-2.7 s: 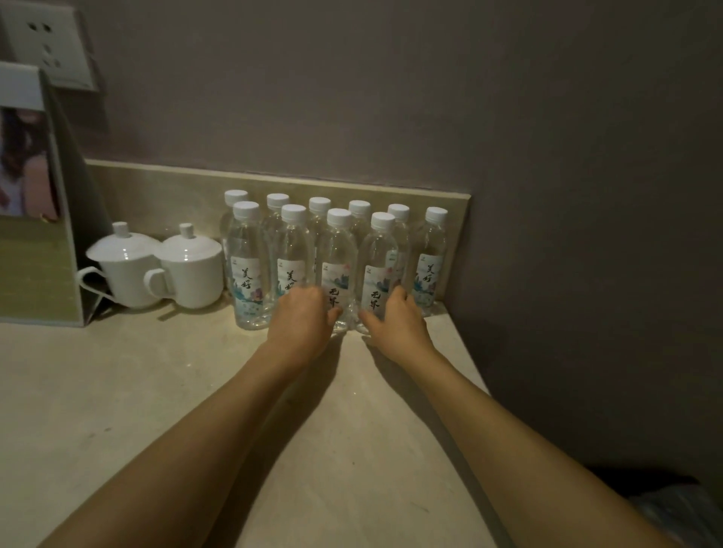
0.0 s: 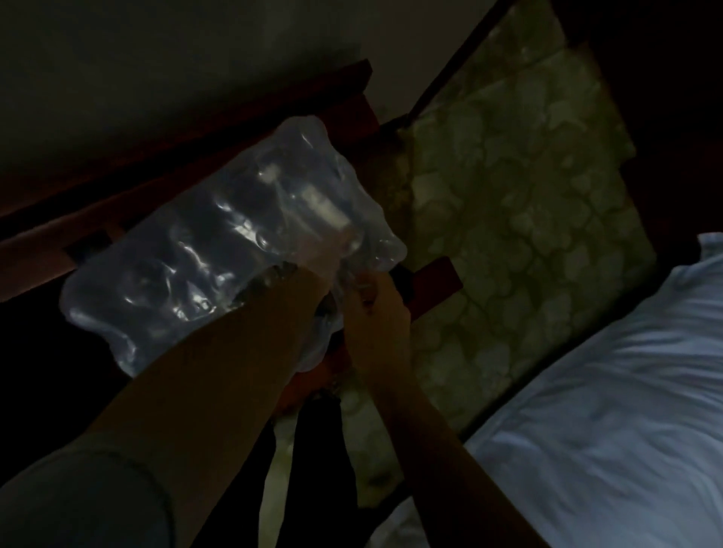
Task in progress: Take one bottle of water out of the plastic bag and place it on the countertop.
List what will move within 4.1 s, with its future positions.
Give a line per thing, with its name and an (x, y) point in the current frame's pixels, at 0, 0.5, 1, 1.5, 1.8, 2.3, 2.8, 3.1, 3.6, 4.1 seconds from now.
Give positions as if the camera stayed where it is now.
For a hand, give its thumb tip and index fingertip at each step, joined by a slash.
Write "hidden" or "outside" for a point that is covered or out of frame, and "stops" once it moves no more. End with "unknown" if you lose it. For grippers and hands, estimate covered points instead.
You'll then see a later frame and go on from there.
clear water bottle with white cap: hidden hidden (264, 306) (199, 395) (139, 517) hidden hidden hidden hidden hidden
right hand: (346, 279)/(348, 274) (317, 299)/(329, 282) (302, 305)/(294, 312) (227, 336)/(238, 361) (106, 425)/(147, 400) unknown

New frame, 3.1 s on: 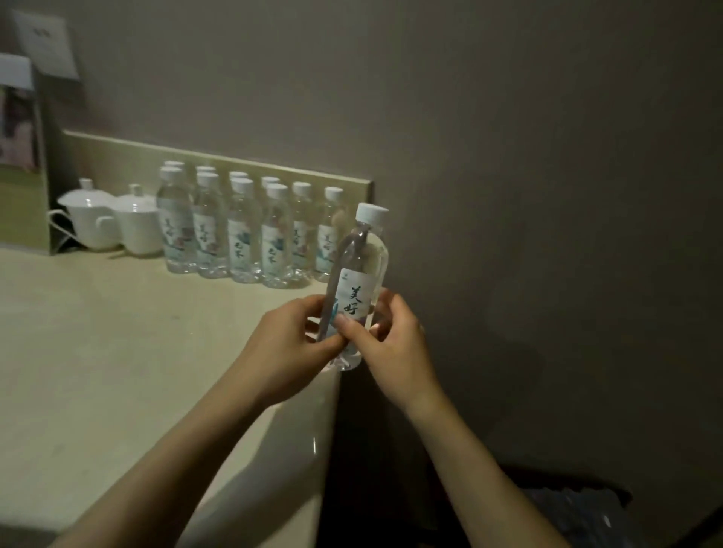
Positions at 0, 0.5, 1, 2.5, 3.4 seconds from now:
clear water bottle with white cap: (354, 289) (301, 267) (303, 253) (309, 243) (294, 237)
left hand: (351, 329)/(351, 298) (295, 291)/(298, 273) (295, 278)/(296, 270) (291, 278)/(295, 279) (253, 240)/(259, 238)
right hand: (337, 321)/(354, 296) (286, 288)/(303, 274) (294, 275)/(310, 267) (298, 262)/(317, 265) (289, 242)/(318, 240)

